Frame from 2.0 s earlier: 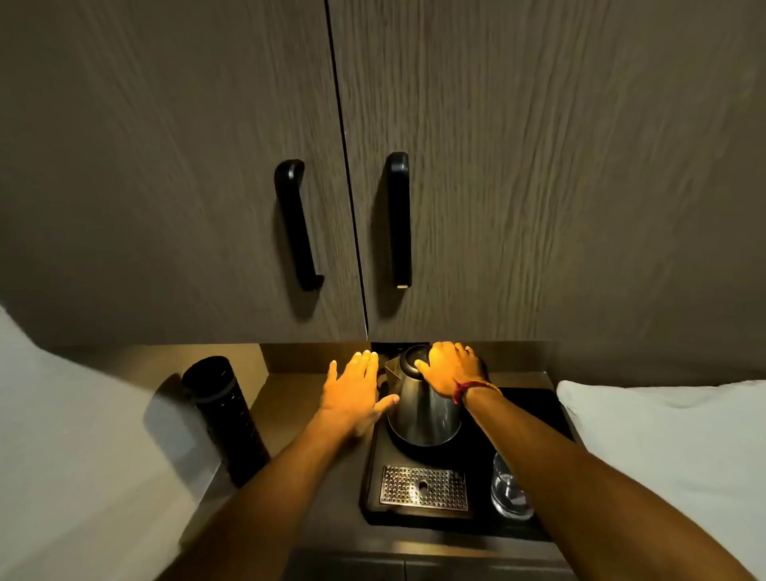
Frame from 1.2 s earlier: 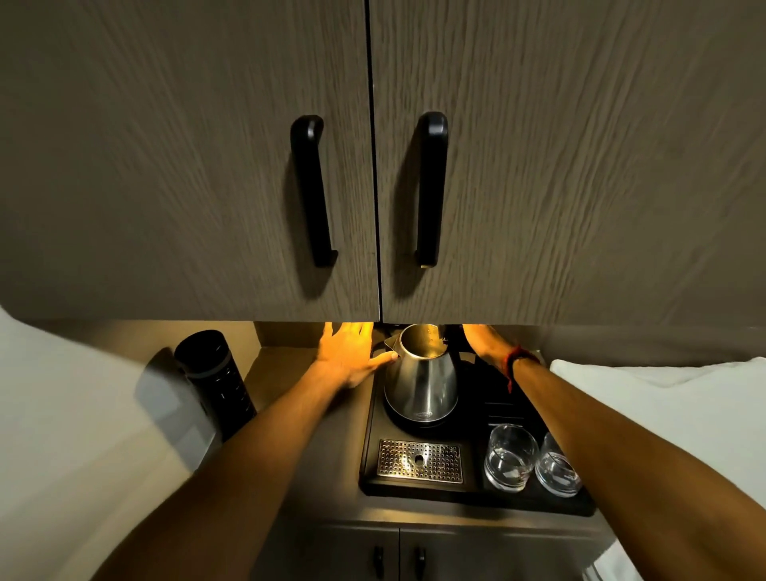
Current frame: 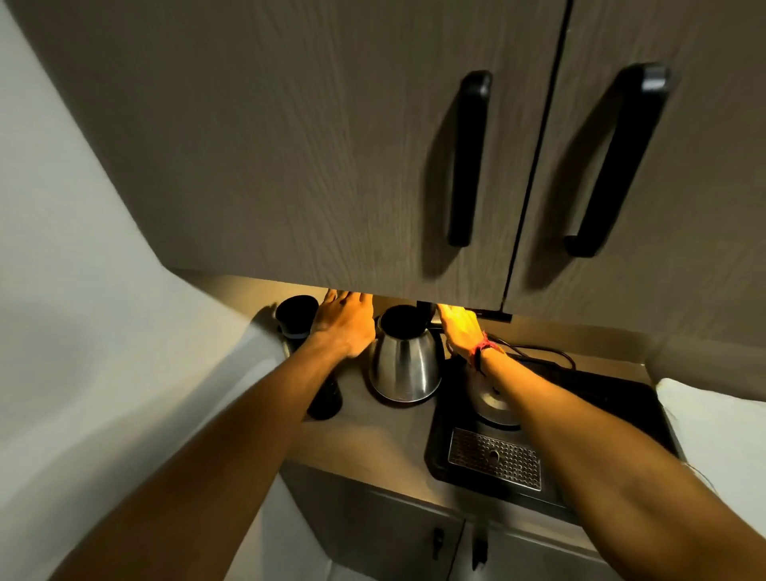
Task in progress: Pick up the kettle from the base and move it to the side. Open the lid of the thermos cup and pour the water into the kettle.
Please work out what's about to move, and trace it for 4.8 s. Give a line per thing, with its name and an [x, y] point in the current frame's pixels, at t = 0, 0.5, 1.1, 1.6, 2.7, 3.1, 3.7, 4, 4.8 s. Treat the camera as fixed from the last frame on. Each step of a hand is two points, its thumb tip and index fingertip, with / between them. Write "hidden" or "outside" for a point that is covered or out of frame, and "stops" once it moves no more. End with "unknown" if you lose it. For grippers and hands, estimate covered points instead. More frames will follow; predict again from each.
stainless steel electric kettle: [405, 358] [385, 370] stops
black thermos cup: [314, 369] [314, 369] [314, 369] [314, 369] [310, 368] [316, 381] [308, 361] [305, 363] [298, 359]
round black thermos lid: [297, 314] [298, 313] [300, 312] [373, 410] [364, 443] stops
left hand: [364, 317]/[359, 302] [338, 317]/[321, 296] [321, 316]/[296, 298] [385, 425]/[372, 395] [334, 360]/[294, 341] [347, 369]/[316, 346] [353, 372]/[328, 326] [352, 376]/[330, 331] [342, 372]/[325, 326]
right hand: [461, 338]/[456, 344] [415, 326]/[418, 324] [414, 318]/[429, 303] [414, 318]/[430, 296] [413, 320]/[434, 306] stops

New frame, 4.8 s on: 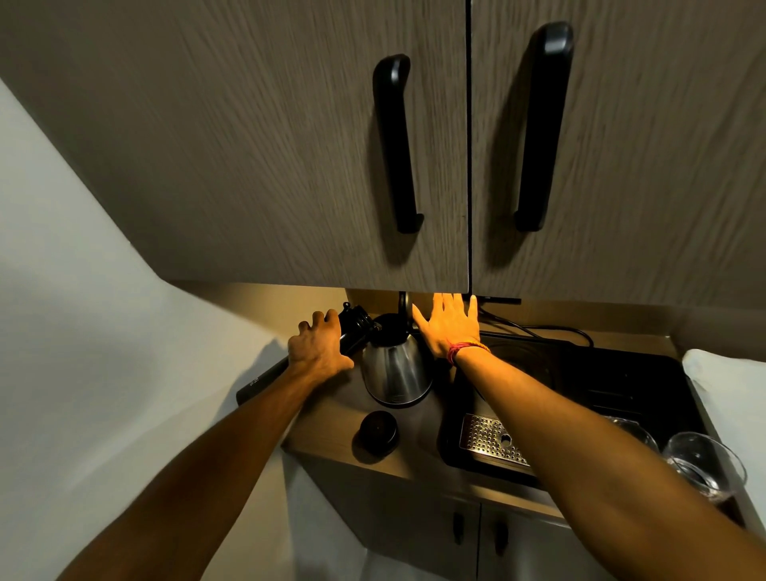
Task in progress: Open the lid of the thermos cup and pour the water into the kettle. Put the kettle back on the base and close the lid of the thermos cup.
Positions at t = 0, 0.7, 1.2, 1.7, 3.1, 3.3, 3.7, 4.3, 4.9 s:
black thermos cup: [306, 356] [315, 355] [332, 360] [320, 367] [316, 361] stops
round black thermos lid: [379, 432] [379, 432] [379, 432] [379, 432] [370, 431] [362, 434] [336, 334] [300, 316] [300, 318]
left hand: [349, 366]/[330, 323] [359, 361]/[335, 317] [351, 358]/[323, 338] [330, 344]/[288, 321] [344, 443]/[329, 403] [330, 445]/[313, 407] [312, 419]/[297, 391] [308, 403]/[295, 375] [383, 364]/[365, 325]
right hand: [415, 308]/[438, 298] [415, 308]/[438, 296] [415, 324]/[414, 297] [384, 325]/[395, 303] [369, 460]/[362, 414] [357, 458]/[357, 417] [308, 355]/[327, 318] [280, 338]/[292, 302] [404, 346]/[409, 310]

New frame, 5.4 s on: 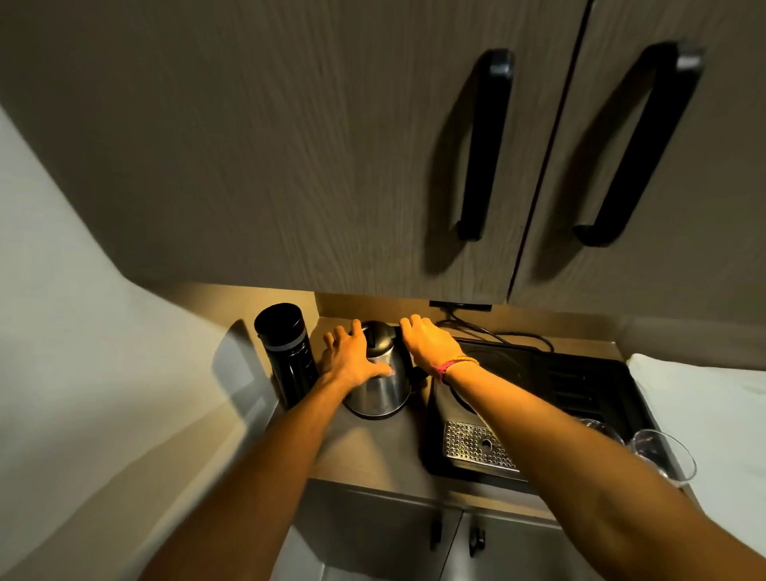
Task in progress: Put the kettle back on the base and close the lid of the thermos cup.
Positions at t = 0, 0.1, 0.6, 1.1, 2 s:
stainless steel electric kettle: [379, 373] [382, 373] [445, 341] [503, 359] [507, 362]
left hand: [393, 373]/[354, 323] [397, 372]/[359, 324] [468, 335]/[431, 297] [536, 357]/[498, 315] [528, 375]/[482, 301]
right hand: [415, 343]/[410, 330] [418, 337]/[413, 327] [494, 326]/[515, 341] [562, 337]/[555, 324] [566, 377]/[563, 310]

